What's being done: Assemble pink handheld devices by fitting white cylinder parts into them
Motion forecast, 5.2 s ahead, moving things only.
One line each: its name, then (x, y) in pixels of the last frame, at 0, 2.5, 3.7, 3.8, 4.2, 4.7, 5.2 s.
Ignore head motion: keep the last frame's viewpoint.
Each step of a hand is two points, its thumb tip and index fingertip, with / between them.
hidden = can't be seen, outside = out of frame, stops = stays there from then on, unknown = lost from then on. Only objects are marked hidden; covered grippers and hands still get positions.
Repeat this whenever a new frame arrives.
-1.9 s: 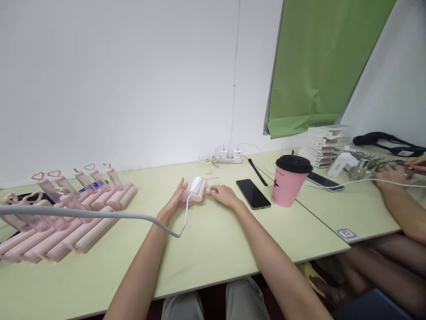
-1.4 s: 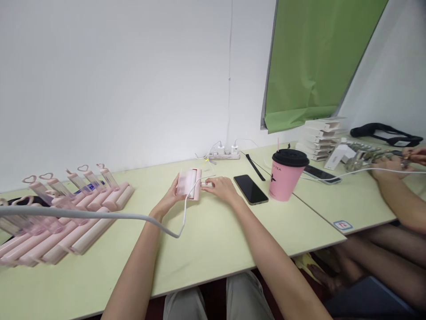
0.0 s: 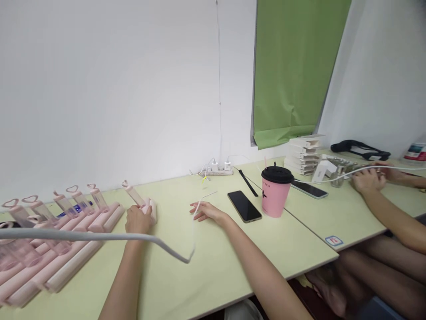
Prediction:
pink handheld device with heart-topped tube: (144, 205) (190, 172) stops
white cylinder body: hidden hidden (179, 206) (177, 207) (186, 200) (173, 207) (151, 199)
translucent pink cover: hidden hidden (177, 206) (175, 207) (140, 204) (133, 217) (133, 217)
small clear pink tube: hidden hidden hidden hidden (192, 202) (180, 204) (199, 205)
left hand: (150, 207)/(140, 207) (54, 267)/(26, 266) (171, 200)/(173, 204) (174, 200)/(176, 204) (142, 205)/(131, 203) (184, 203)/(179, 198) (162, 197)/(145, 196)
right hand: (194, 205)/(191, 206) (198, 206)/(193, 206) (195, 213)/(192, 207) (195, 211)/(191, 204) (204, 205)/(202, 199) (191, 212)/(190, 203) (201, 206)/(201, 208)

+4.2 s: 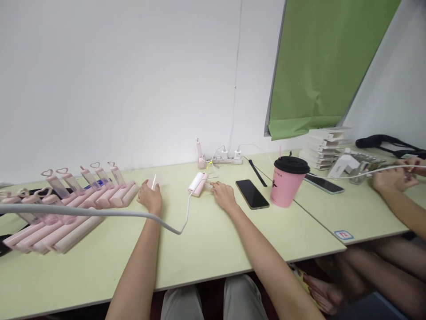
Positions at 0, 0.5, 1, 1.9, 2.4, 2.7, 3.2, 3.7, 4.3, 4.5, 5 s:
white cylinder body: (196, 183) (183, 189) (163, 179) (177, 183) (177, 183) (177, 183) (177, 183) (177, 183) (177, 186) (192, 184) (197, 192)
translucent pink cover: (154, 182) (149, 192) stops
small clear pink tube: (201, 186) (190, 186) (207, 189) (201, 194) (207, 197) (203, 196) (210, 190) (208, 195) (222, 188) (227, 185) (227, 185)
pink heart-shaped cap: hidden hidden hidden hidden hidden hidden (184, 177) (202, 185) (222, 196) (229, 199) (229, 199)
left hand: (155, 184)/(145, 182) (194, 185)/(189, 181) (173, 178)/(158, 176) (197, 194)/(196, 196) (200, 200)/(200, 202) (196, 197)/(196, 198) (187, 187)/(188, 194) (195, 188)/(197, 181) (176, 192)/(173, 184) (191, 191)/(190, 182) (201, 197)/(201, 182)
right hand: (212, 189)/(210, 184) (200, 194)/(199, 186) (209, 190)/(210, 192) (204, 192)/(203, 193) (210, 194)/(209, 195) (207, 197)/(208, 195) (202, 191)/(205, 198) (202, 198)/(204, 185) (219, 188)/(216, 186) (208, 184)/(208, 179) (198, 188)/(200, 183)

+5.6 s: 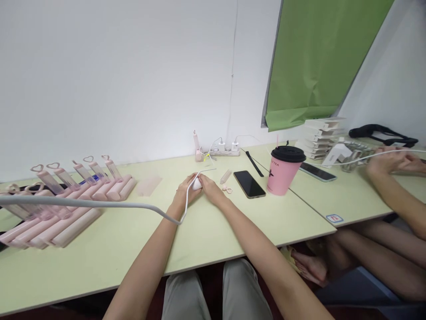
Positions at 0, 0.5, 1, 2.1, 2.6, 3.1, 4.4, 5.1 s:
white cylinder body: (197, 183) (200, 186) (197, 181) (193, 184) (185, 181) (170, 176) (189, 183) (189, 183)
left hand: (200, 188)/(200, 175) (203, 190)/(202, 178) (199, 185)/(199, 176) (193, 190)/(196, 178) (188, 186)/(189, 179) (175, 176)/(169, 170) (183, 189)/(181, 183) (185, 189)/(178, 183)
right hand: (200, 182)/(194, 176) (205, 186)/(195, 178) (200, 178)/(199, 175) (196, 181)/(193, 180) (192, 181)/(183, 176) (196, 166)/(193, 166) (201, 187)/(201, 178) (200, 189)/(201, 180)

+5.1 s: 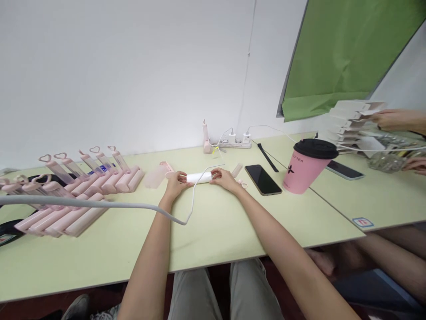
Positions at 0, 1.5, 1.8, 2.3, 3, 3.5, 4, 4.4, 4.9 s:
left hand: (194, 183)/(187, 176) (194, 185)/(188, 177) (196, 184)/(189, 177) (198, 185)/(192, 179) (192, 185)/(189, 177) (194, 185)/(190, 177) (194, 185)/(190, 177) (197, 186)/(193, 168) (202, 186)/(197, 168)

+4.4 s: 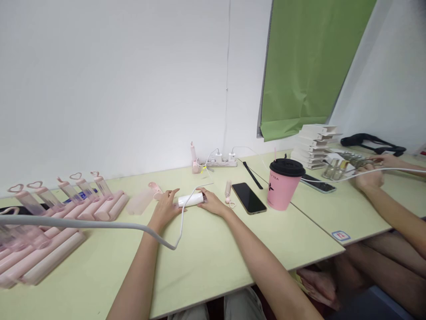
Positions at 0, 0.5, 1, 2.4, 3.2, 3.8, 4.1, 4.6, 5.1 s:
white cylinder body: (191, 199) (190, 200) (193, 199) (198, 194) (200, 191) (198, 191) (192, 189) stops
small clear pink tube: (228, 188) (228, 188) (228, 188) (228, 188) (228, 188) (228, 188) (228, 188) (218, 187) (198, 198)
left hand: (184, 208)/(180, 190) (188, 209)/(184, 190) (194, 205)/(196, 190) (183, 201)/(177, 189) (192, 196)/(187, 186) (201, 201)/(190, 182) (191, 196)/(182, 182) (178, 194)/(169, 186) (184, 200)/(184, 189)
right hand: (198, 206)/(195, 190) (205, 203)/(202, 193) (200, 202)/(199, 193) (202, 188)/(208, 184) (204, 186)/(204, 187) (204, 187)/(202, 190) (198, 193)/(199, 191) (216, 188)/(213, 186) (199, 202)/(193, 200)

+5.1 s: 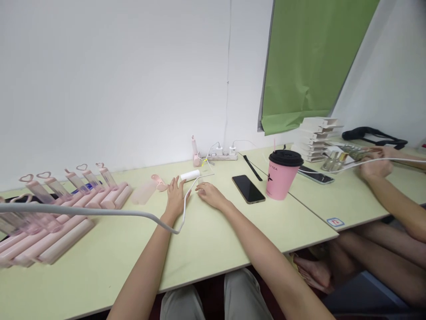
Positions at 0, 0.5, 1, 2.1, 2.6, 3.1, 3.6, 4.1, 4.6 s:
small clear pink tube: (199, 188) (201, 185) (198, 188) (184, 188) (198, 194) (198, 199) stops
right hand: (201, 193)/(195, 191) (201, 188)/(200, 180) (195, 188)/(198, 194) (203, 189)/(203, 185) (204, 191)/(202, 192) (204, 197)/(204, 197) (205, 197)/(205, 196) (205, 199)/(204, 200) (203, 197)/(203, 196)

